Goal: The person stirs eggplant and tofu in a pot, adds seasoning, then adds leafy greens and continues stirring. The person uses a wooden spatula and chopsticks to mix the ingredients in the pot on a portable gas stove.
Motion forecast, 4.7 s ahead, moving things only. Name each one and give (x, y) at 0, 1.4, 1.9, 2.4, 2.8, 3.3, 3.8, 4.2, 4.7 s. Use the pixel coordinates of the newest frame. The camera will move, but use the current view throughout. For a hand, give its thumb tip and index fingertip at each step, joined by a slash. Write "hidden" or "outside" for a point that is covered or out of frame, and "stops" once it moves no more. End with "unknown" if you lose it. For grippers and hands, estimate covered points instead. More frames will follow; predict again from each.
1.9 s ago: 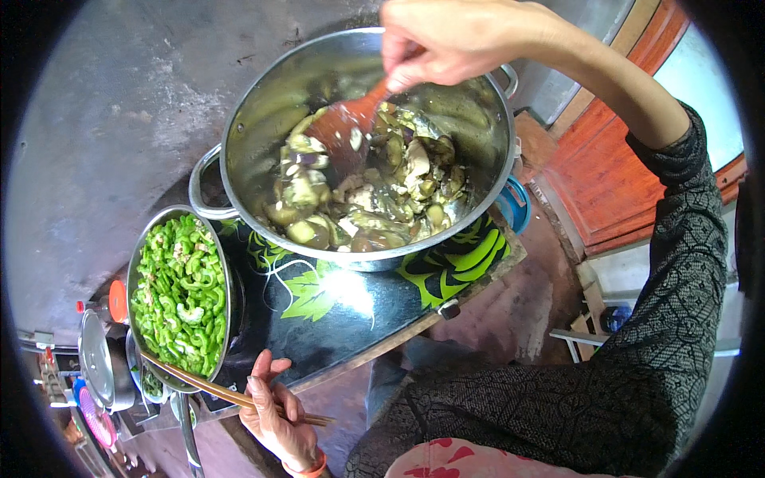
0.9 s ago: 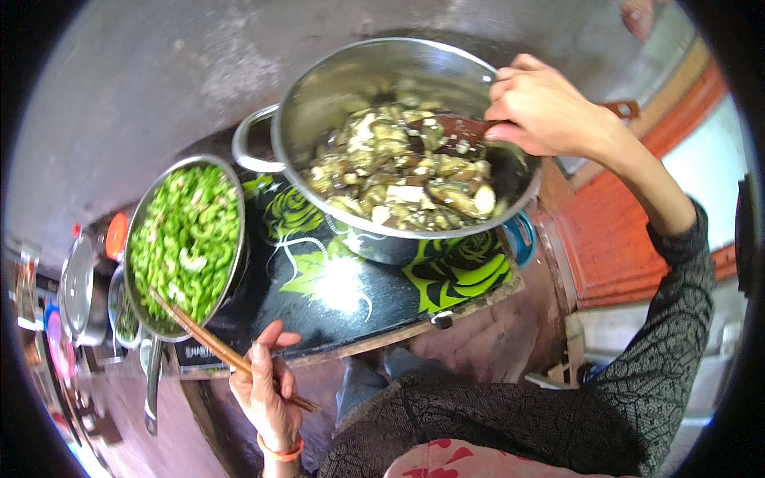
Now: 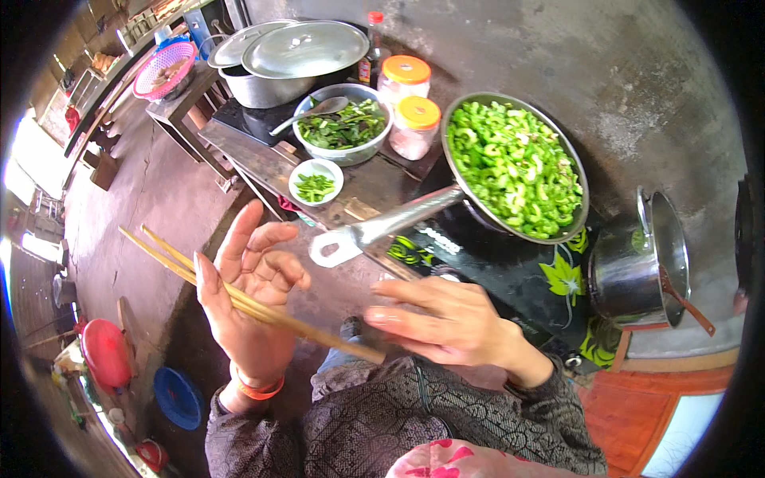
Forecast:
pair of long wooden chopsticks: (245, 302) (503, 188) (513, 181) (580, 210) (609, 244) (561, 201) (573, 210) (598, 221) (599, 234)
large metal spoon: (308, 114) (305, 110) (303, 95) (420, 79) (471, 120) (478, 140) (453, 133) (436, 104) (273, 33)
left hand: (188, 256)/(258, 205) (285, 129)/(283, 124) (272, 139)/(272, 136) (360, 115)/(360, 111) (399, 113)/(417, 111) (404, 128)/(420, 125) (376, 137)/(397, 126) (358, 110)/(372, 98) (255, 54)/(259, 45)
right hand: (397, 338)/(374, 315) (544, 243)/(537, 228) (561, 234)/(554, 220) (607, 276)/(603, 259) (626, 308)/(621, 290) (579, 261)/(576, 250) (599, 261)/(599, 246) (609, 273)/(609, 260) (616, 285)/(614, 271)

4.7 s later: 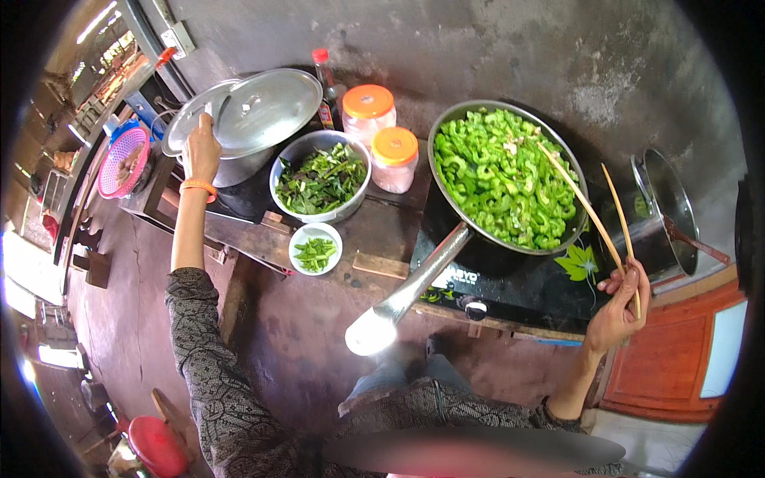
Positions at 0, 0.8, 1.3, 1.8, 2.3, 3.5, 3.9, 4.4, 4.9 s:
pair of long wooden chopsticks: (607, 226) (530, 196) (533, 225) (532, 236) (568, 202) (509, 192) (517, 202) (525, 214) (525, 214)
large metal spoon: (219, 105) (240, 121) (227, 114) (227, 114) (227, 114) (227, 114) (227, 114) (227, 114) hidden
clear plastic bowl: (320, 177) (320, 177) (321, 176) (317, 174) (316, 196) (303, 253) (500, 178) (660, 154) (676, 133)
chopped leafy greens: (320, 179) (320, 179) (320, 179) (318, 177) (317, 201) (306, 273) (551, 229) (676, 167) (691, 151)
left hand: (208, 132)/(208, 121) (241, 140)/(228, 121) (288, 193)/(289, 204) (282, 196)/(288, 195) (264, 216)/(262, 222) (205, 299)/(220, 250) (391, 186)/(411, 175) (671, 136)/(659, 144) (695, 138)/(679, 130)
right hand: (633, 271)/(629, 256) (555, 229)/(550, 217) (592, 252)/(582, 235) (604, 264)/(590, 245) (590, 231)/(597, 211) (557, 239)/(526, 218) (549, 249)/(584, 110) (634, 160)/(639, 95) (687, 154)/(695, 115)

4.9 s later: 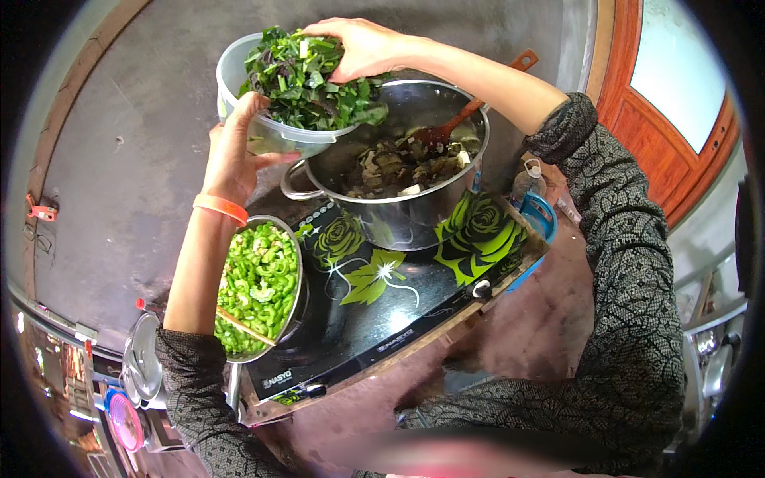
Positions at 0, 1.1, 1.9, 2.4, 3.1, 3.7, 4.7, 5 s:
clear plastic bowl: (287, 96) (302, 84) (285, 84) (286, 81) (271, 81) (302, 74) (202, 146) (136, 344)
chopped leafy greens: (308, 84) (404, 156) stops
left hand: (258, 95)/(270, 101) (274, 106)/(268, 106) (261, 110)/(236, 107) (253, 114)/(228, 111) (242, 106)/(218, 109) (275, 99)/(238, 98) (132, 189)/(157, 177) (115, 387)/(139, 365)
right hand: (331, 79)/(299, 37) (269, 142)/(247, 119) (399, 138)/(354, 118) (289, 111)/(282, 87) (358, 121)/(341, 117) (352, 136)/(337, 138) (423, 112)/(405, 107) (411, 104)/(395, 101)

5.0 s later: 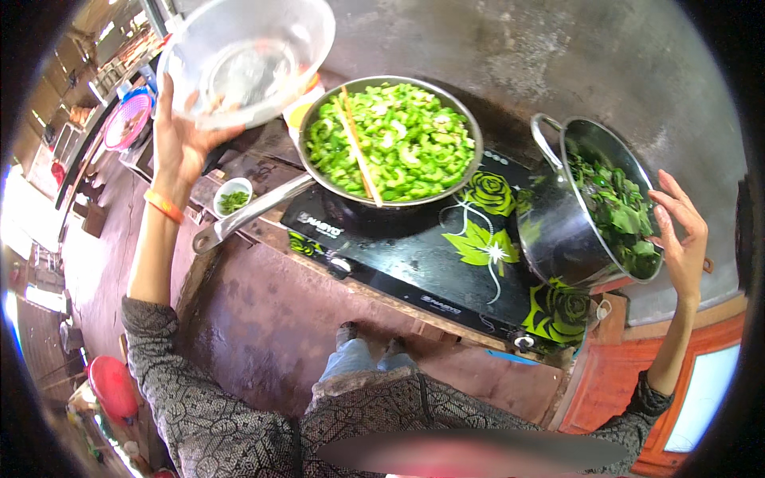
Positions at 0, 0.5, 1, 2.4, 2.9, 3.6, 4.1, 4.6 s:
wooden spatula: (703, 262) (703, 262) hidden hidden hidden (658, 237) (688, 188) (635, 219)
clear plastic bowl: (246, 60) (248, 148) stops
chopped leafy greens: (614, 209) (614, 209) (614, 209) (614, 209) (614, 209) (614, 209) (627, 209) (615, 238)
left hand: (169, 75)/(212, 83) (208, 152)/(234, 166) (219, 145)/(242, 165) (242, 188)/(235, 188) (164, 163)/(176, 156) (487, 163)/(486, 166) (524, 160)/(513, 141) (458, 298)/(476, 239)
right hand: (661, 208)/(655, 191) (600, 157)/(587, 135) (572, 162)/(555, 135) (588, 204)/(573, 176) (658, 196)/(651, 171) (658, 241)/(671, 242) (701, 195)/(715, 196) (660, 226)/(671, 221)

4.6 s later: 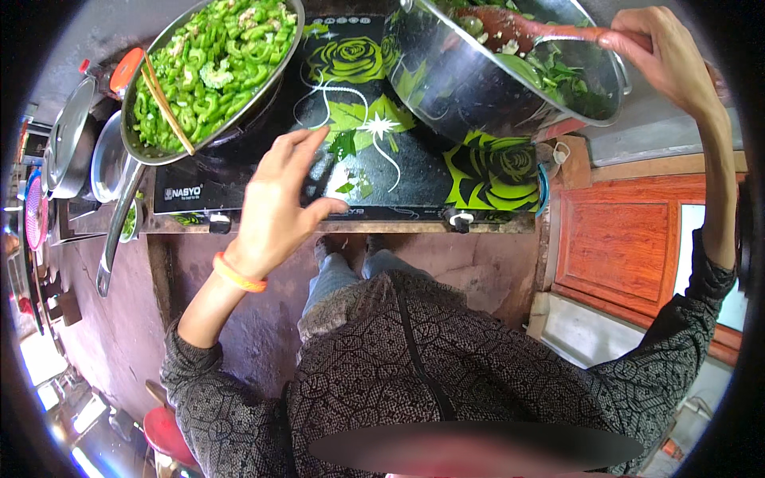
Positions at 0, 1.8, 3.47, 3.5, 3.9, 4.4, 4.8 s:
wooden spatula: (562, 32) (626, 47) outside outside (595, 1) (572, 0) (608, 30)
chopped leafy greens: (538, 66) (511, 36) stops
dark red cloth: hidden hidden hidden hidden (157, 245) (248, 304) (242, 21)
left hand: (339, 205)/(326, 127) (346, 248)/(345, 237) (167, 210)/(157, 209) (171, 209)/(163, 208) (157, 254)/(154, 249) (255, 305)/(238, 273) (193, 84)/(158, 66)
right hand: (610, 44)/(626, 38) (662, 67)/(671, 69) outside outside outside outside (632, 40)/(642, 39)

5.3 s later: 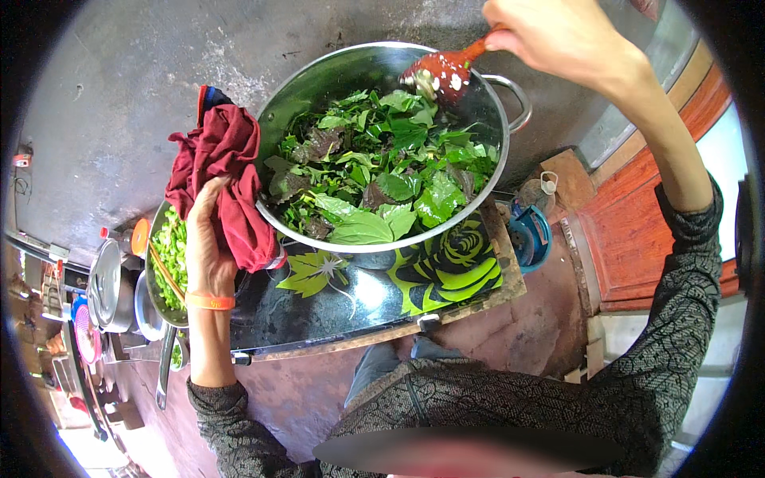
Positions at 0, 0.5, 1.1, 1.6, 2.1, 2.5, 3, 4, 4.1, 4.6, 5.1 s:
wooden spatula: (473, 50) (439, 32) (463, 32) (392, 183) (407, 89) (454, 102) (459, 169) (402, 24) (433, 34) (434, 78) (449, 67)
chopped leafy greens: (377, 167) (369, 169) (313, 183) (327, 173) (323, 175) (352, 165) (347, 160) (346, 173) (353, 173) (319, 197) (351, 167)
dark red cloth: (225, 177) (230, 171) (233, 170) (234, 170) (230, 175) (229, 163) (231, 161) (226, 159) stops
left hand: (210, 185)/(218, 176) (224, 179)/(233, 172) (226, 175)/(234, 167) (235, 175)/(241, 165) (232, 185)/(239, 173) (227, 166)/(239, 161) (230, 168)/(243, 161) (228, 166)/(241, 161) (227, 164)/(238, 154) (232, 164)/(242, 155) (227, 171)/(237, 160)
right hand: (511, 45)/(530, 31) (386, 98)/(399, 83) (510, 31)/(528, 5) (408, 182)/(425, 162) (419, 81)/(443, 64) (463, 86)/(460, 77) (464, 194)/(490, 160) (364, 90)/(355, 78) (388, 98)/(383, 86) (456, 87)/(468, 67) (476, 67)/(503, 56)

